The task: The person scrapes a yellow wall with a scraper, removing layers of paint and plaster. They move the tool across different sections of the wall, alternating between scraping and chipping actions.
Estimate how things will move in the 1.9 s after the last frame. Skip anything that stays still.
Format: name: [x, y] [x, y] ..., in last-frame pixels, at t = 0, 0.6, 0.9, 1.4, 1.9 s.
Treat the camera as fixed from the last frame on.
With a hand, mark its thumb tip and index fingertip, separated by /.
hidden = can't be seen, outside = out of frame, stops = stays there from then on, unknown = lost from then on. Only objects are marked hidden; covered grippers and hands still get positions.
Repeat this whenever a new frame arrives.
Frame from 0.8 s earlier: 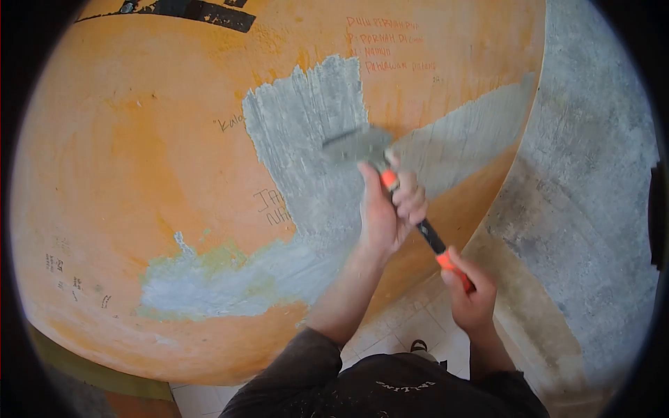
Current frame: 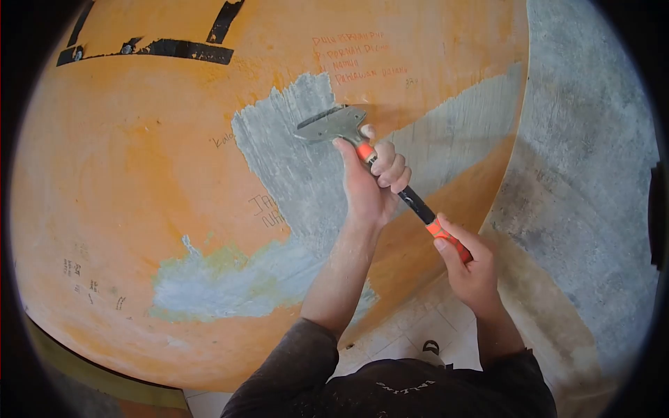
metal scraper with orange and black handle: [376, 163] [385, 188] [385, 197] [383, 201] [380, 191]
left hand: [332, 139]/[371, 135] [343, 162]/[377, 160] [347, 173]/[380, 172] [348, 180]/[381, 181] [343, 169]/[377, 172]
right hand: [440, 242]/[441, 220] [442, 261]/[445, 240] [441, 266]/[442, 247] [439, 267]/[439, 250] [435, 262]/[437, 243]

